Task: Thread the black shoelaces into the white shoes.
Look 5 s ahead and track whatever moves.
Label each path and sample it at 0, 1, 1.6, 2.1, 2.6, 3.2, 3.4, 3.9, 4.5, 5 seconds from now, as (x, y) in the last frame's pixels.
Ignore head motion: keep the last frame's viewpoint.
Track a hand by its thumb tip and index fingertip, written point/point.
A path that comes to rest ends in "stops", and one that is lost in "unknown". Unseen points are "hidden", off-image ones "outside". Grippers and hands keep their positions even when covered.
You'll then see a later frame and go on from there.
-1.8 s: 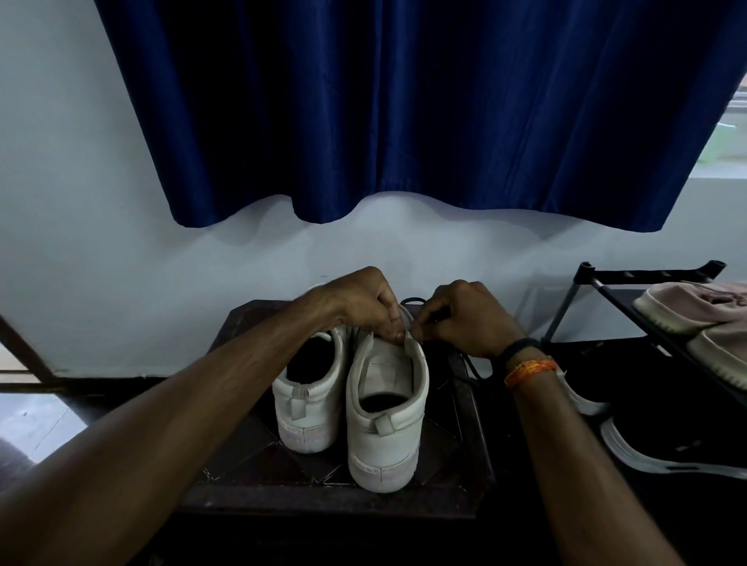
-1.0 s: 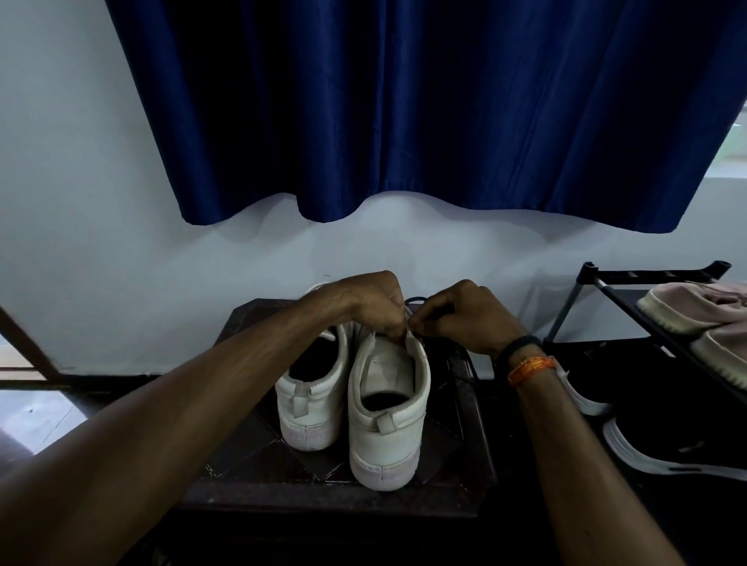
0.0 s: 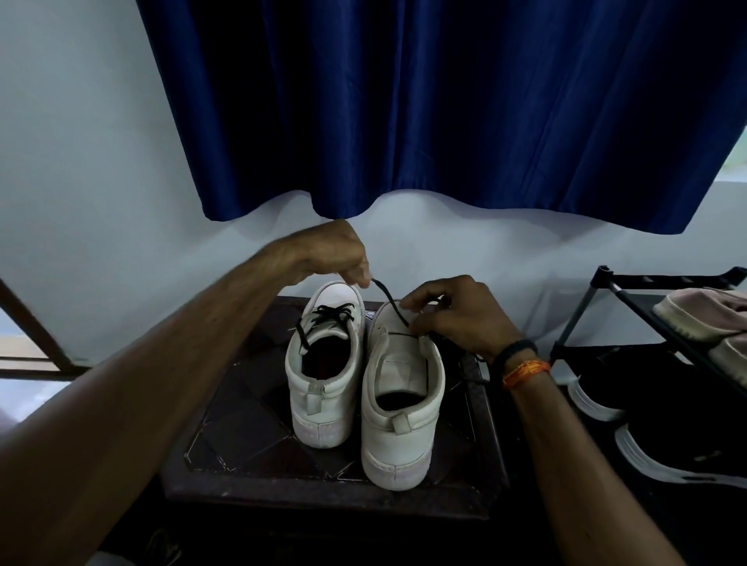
black shoelace: (393, 303) (406, 318) (396, 338) (394, 341) (394, 340) (392, 338) (382, 327) (379, 327) (367, 310) (365, 316)
left hand: (364, 287)/(369, 290) (412, 340)/(379, 314) (366, 335)/(374, 327) (362, 335)/(378, 327) (363, 333)/(379, 326) (357, 326)/(376, 323) (360, 328)/(377, 325) (353, 310)/(363, 316) (338, 296)/(346, 287) (340, 288)/(350, 284)
right hand: (409, 322)/(402, 307) (407, 294)/(406, 296) (389, 329)/(387, 327) (385, 337)/(389, 333) (387, 333)/(387, 332) (384, 330)/(382, 329) (382, 329)/(381, 326) (383, 337)/(382, 316) (383, 346)/(383, 316) (372, 355)/(370, 317)

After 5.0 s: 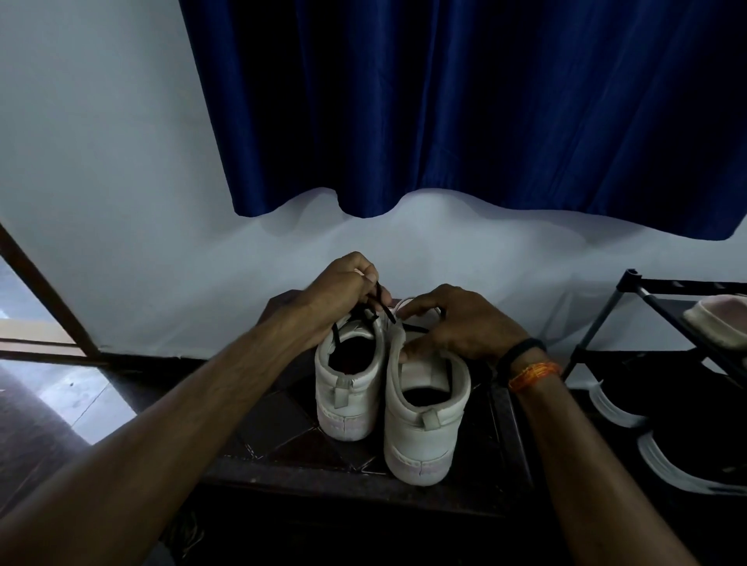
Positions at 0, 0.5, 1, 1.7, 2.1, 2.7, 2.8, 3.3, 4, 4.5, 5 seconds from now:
black shoelace: (390, 313) (351, 278) (369, 311) (407, 327) (381, 291) (374, 277) (384, 277) (430, 251) (435, 242) (400, 221) (416, 212)
left hand: (366, 284)/(376, 280) (276, 206)/(283, 196) (324, 252)/(336, 251) (394, 326)/(386, 323) (364, 255)/(361, 261) (383, 231)/(377, 241) (396, 229)/(392, 240) (450, 197)/(440, 200) (451, 171)/(435, 205) (452, 71)/(455, 107) (462, 81)/(453, 96)
right hand: (397, 351)/(395, 313) (391, 362)/(387, 316) (428, 311)/(422, 288) (409, 333)/(412, 306) (403, 345)/(407, 314) (421, 320)/(416, 299) (442, 297)/(430, 280) (482, 176)/(458, 155) (470, 224)/(456, 233) (474, 140)/(459, 130) (458, 138)/(445, 132)

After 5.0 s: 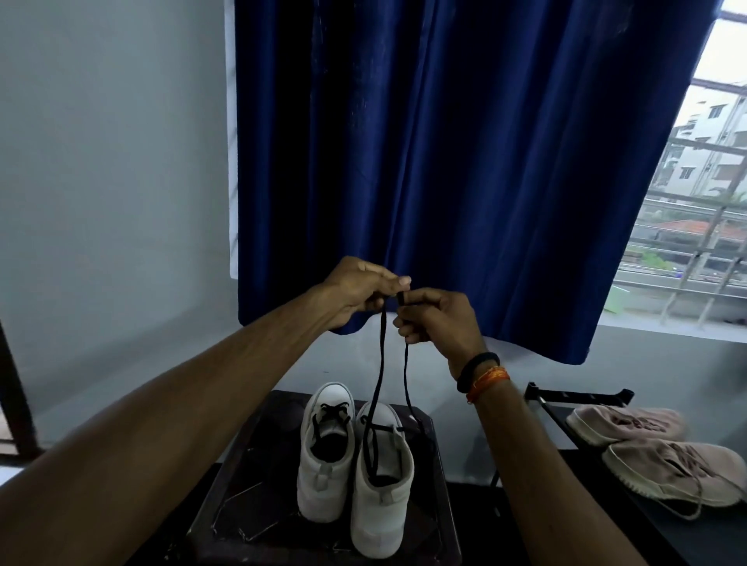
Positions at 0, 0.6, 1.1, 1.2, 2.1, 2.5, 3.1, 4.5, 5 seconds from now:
black shoelace: (382, 350) (385, 352) (399, 343) (399, 332) (397, 302) (396, 299) (397, 296) (385, 396) (380, 407)
left hand: (408, 283)/(404, 287) (403, 283)/(398, 279) (414, 228)/(414, 229) (416, 213)/(417, 214) (441, 133)/(439, 132) (442, 118)/(443, 120) (432, 113)/(437, 114) (352, 405)/(363, 404) (356, 420)/(359, 418)
right hand: (406, 311)/(399, 306) (405, 294)/(400, 288) (415, 235)/(412, 238) (419, 221)/(416, 225) (445, 138)/(441, 141) (450, 128)/(445, 131) (450, 129)/(448, 128) (392, 347)/(389, 349) (393, 391)/(384, 392)

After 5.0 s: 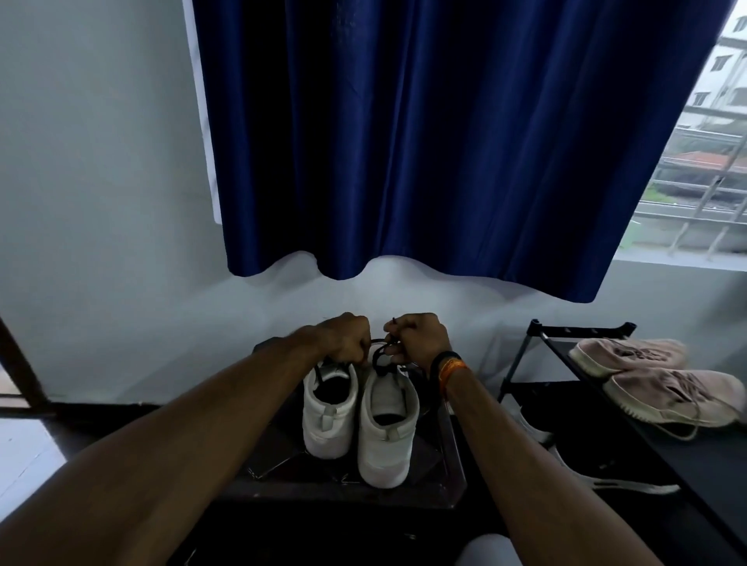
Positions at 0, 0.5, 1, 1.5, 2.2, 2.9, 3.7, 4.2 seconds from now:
black shoelace: (383, 350) (389, 344) (387, 347) (371, 345) (363, 322) (400, 305) (391, 254) (397, 251)
left hand: (359, 363)/(362, 361) (363, 355)/(357, 352) (369, 357)/(359, 348) (354, 348)/(351, 349) (349, 282)/(348, 287) (367, 291)/(358, 293) (431, 47)/(426, 42) outside
right hand: (395, 334)/(387, 335) (417, 305)/(405, 307) (410, 314)/(398, 315) (366, 361)/(368, 357) (364, 368)/(372, 361) (396, 170)/(407, 178) (440, 27)/(432, 41) outside

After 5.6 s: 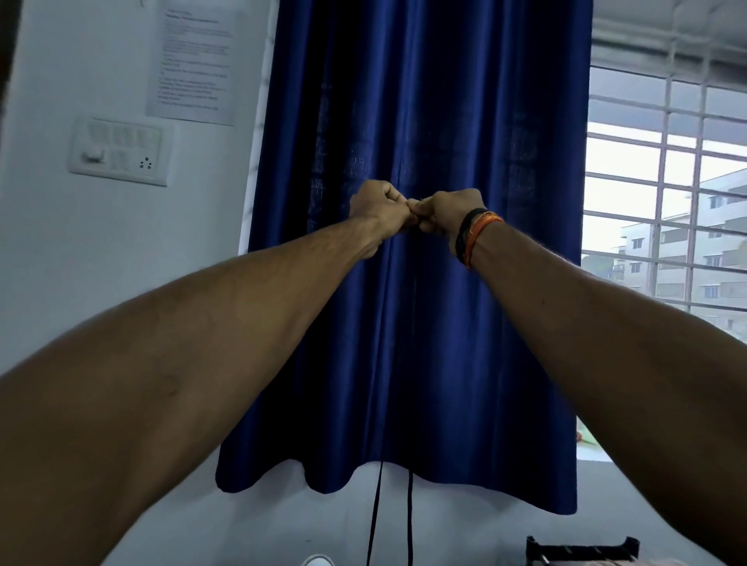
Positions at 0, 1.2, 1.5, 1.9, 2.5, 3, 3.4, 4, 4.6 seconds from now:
black shoelace: (381, 473) (387, 535) outside outside outside (375, 563) outside outside (351, 541)
left hand: (415, 215)/(404, 209) (382, 458)/(386, 459) (352, 554)/(353, 551) outside outside (359, 556)/(356, 562) outside outside (340, 506)/(338, 510)
right hand: (411, 206)/(416, 210) (400, 392)/(403, 400) (382, 507)/(394, 513) outside (424, 469)/(422, 480) (393, 550)/(383, 553) outside outside outside

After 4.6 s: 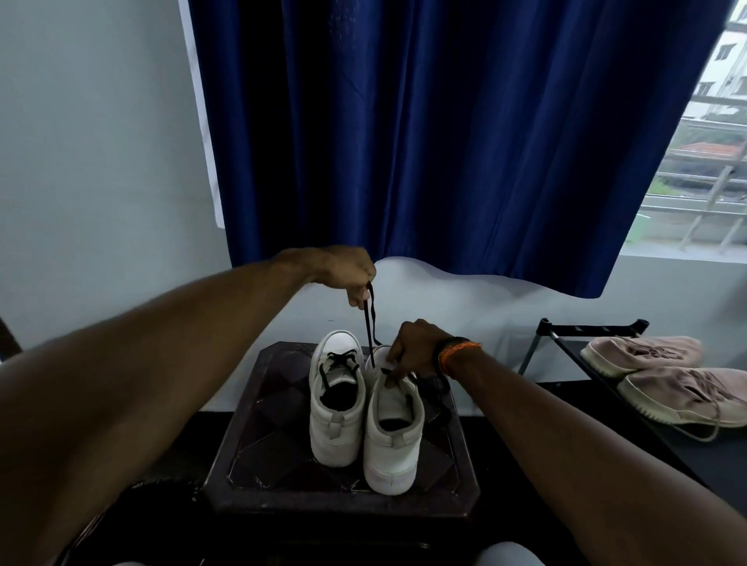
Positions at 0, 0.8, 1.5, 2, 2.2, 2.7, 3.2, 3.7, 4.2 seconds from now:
black shoelace: (371, 321) (406, 313) (406, 314) (408, 314) (411, 312) (409, 298) (382, 294) (397, 296) (349, 285)
left hand: (359, 292)/(356, 295) (392, 278)/(399, 246) (401, 257)/(422, 246) (407, 237)/(425, 237) (411, 231)/(427, 229) (424, 225)/(421, 217) (400, 207)/(401, 200) (418, 195)/(423, 185) (432, 62)/(431, 46)
right hand: (385, 385)/(392, 368) (417, 237)/(414, 234) (423, 230)/(415, 229) (429, 227)/(422, 226) (429, 221)/(424, 221) (435, 206)/(432, 203) (436, 208)/(439, 208) (426, 181)/(430, 183) (442, 47)/(444, 38)

